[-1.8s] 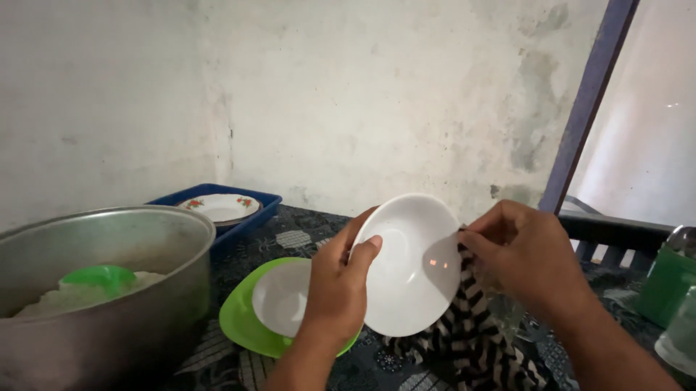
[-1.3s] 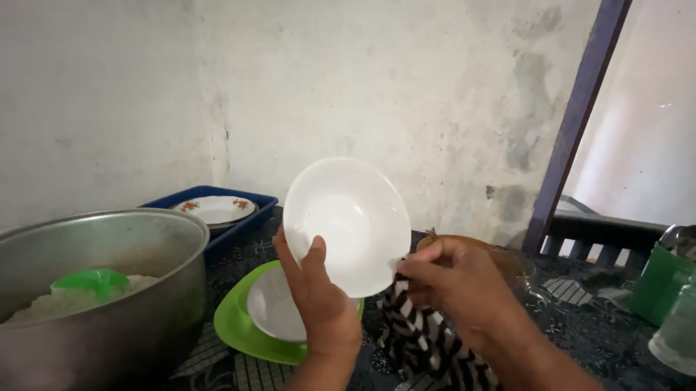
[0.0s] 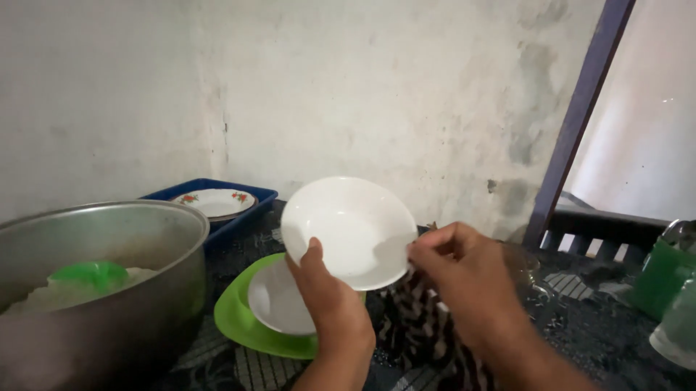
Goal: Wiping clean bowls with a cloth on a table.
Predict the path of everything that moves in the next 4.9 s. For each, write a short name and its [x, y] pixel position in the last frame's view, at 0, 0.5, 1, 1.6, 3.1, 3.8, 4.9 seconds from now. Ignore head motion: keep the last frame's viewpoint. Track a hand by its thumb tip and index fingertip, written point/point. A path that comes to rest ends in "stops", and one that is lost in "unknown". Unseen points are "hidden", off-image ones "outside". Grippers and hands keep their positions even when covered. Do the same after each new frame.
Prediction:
white ceramic bowl: [349, 232] [360, 229] [326, 225] [337, 214] [416, 221] [297, 239] [304, 261]
black and white striped cloth: [426, 326] [437, 327] [394, 357] [441, 308] [425, 361] [411, 347] [418, 360]
left hand: [317, 241]/[304, 228] [317, 239]/[309, 222] [284, 236]/[278, 221] [283, 232]/[325, 212] [368, 230]/[374, 189] [248, 210]/[257, 216] [267, 222]/[271, 236]
right hand: [412, 248]/[418, 251] [426, 237]/[428, 246] [367, 287]/[374, 287] [457, 214]/[461, 210] [378, 275]/[377, 263] [413, 323]/[413, 322] [393, 302]/[399, 294]

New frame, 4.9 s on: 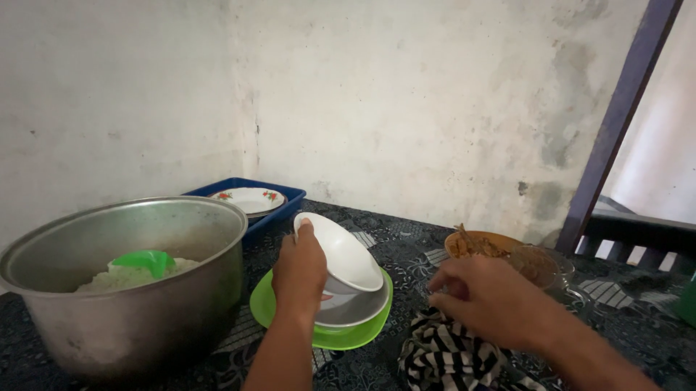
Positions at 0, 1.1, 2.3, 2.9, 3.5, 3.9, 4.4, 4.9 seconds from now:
white ceramic bowl: [339, 258] [369, 244] [410, 240] stops
white ceramic bowl with logo on base: [355, 305] [355, 305] [355, 305] [355, 305] [347, 298] [353, 276] [412, 256] [450, 262]
black and white striped cloth: [451, 354] [451, 354] [451, 354] [451, 354] [451, 354] [467, 330] [504, 283] [492, 298]
left hand: [305, 220]/[307, 234] [326, 225]/[344, 230] [315, 219]/[272, 213] [316, 271]/[304, 268] [309, 268]/[295, 258] [320, 236]/[307, 241] [363, 210]/[362, 202] [424, 222]/[430, 205]
right hand: [430, 301]/[435, 294] [421, 246]/[408, 271] [431, 248]/[432, 250] [471, 286]/[476, 291] [478, 334]/[494, 339] [475, 239]/[468, 257] [490, 214]/[503, 169] [489, 256]/[459, 217]

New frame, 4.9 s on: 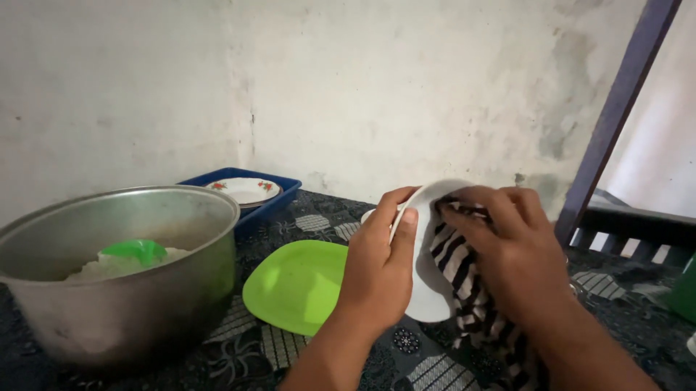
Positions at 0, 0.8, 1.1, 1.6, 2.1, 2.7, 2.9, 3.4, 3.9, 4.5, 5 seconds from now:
white ceramic bowl with logo on base: [433, 250] [372, 199] [420, 224] [388, 186] [404, 216] [393, 210] [393, 206] [427, 257] [392, 210] [421, 220] [421, 207]
black and white striped cloth: [478, 288] [470, 321] [494, 285] [442, 331] [467, 316] [465, 327] [461, 328] [501, 311] [454, 318] [488, 288] [443, 314]
left hand: [412, 211]/[419, 193] [325, 195]/[331, 160] [385, 200]/[392, 167] [322, 206]/[327, 165] [357, 187]/[368, 168] [347, 199]/[355, 174] [341, 196]/[343, 175] [393, 222]/[407, 219] [347, 205]/[353, 185] [379, 197]/[390, 176] [381, 199]/[393, 176]
right hand: [478, 246]/[448, 206] [452, 267]/[429, 260] [484, 216]/[482, 172] [418, 265]/[421, 266] [464, 231]/[467, 228] [454, 235]/[447, 239] [453, 236]/[447, 242] [482, 227]/[487, 228] [443, 236]/[437, 248] [481, 207]/[468, 181] [434, 251]/[420, 238]

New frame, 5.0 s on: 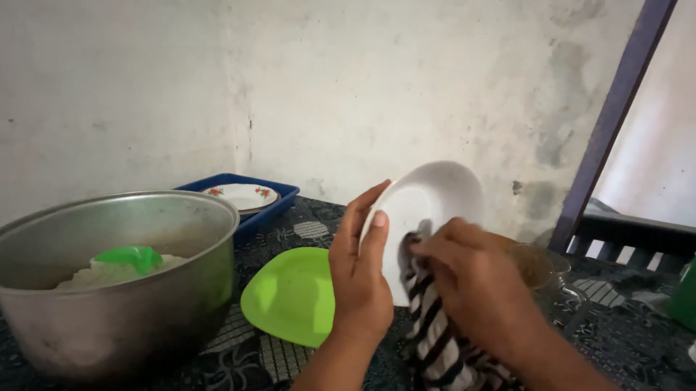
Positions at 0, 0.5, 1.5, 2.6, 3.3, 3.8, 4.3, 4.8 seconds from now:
white ceramic bowl with logo on base: [422, 223] [374, 217] [396, 234] [372, 240] [365, 243] [383, 242] [395, 241] [382, 241]
black and white striped cloth: [440, 326] [454, 363] [454, 363] [454, 363] [454, 363] [440, 320] [436, 337] [431, 325]
left hand: [380, 212]/[391, 189] [324, 206]/[333, 190] [319, 214]/[356, 208] [312, 207]/[340, 209] [307, 211]/[332, 210] [321, 207]/[345, 210] [346, 209]/[372, 225] [319, 206]/[345, 207]
right hand: [432, 263]/[418, 249] [444, 349]/[445, 334] [468, 204]/[439, 230] [486, 331]/[480, 334] [519, 340]/[537, 344] [502, 215]/[494, 233] [428, 256]/[430, 237] [451, 242]/[447, 231]

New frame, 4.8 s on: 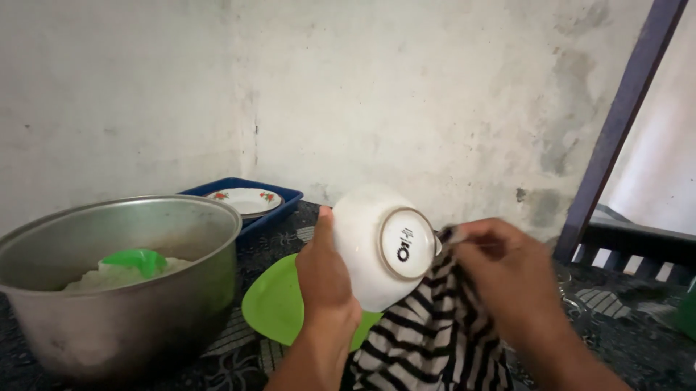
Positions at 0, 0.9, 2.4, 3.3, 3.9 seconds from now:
white ceramic bowl with logo on base: [383, 247] [412, 256] [381, 236] [385, 252] [367, 253]
black and white striped cloth: [430, 331] [433, 347] [432, 364] [430, 365] [408, 378]
left hand: [320, 211]/[347, 212] [396, 216]/[391, 257] [307, 233]/[339, 208] [321, 242]/[347, 226] [306, 245]/[332, 226]
right hand: [451, 249]/[447, 237] [446, 240]/[441, 226] [450, 254]/[455, 241] [443, 256]/[439, 234] [416, 295]/[405, 269]

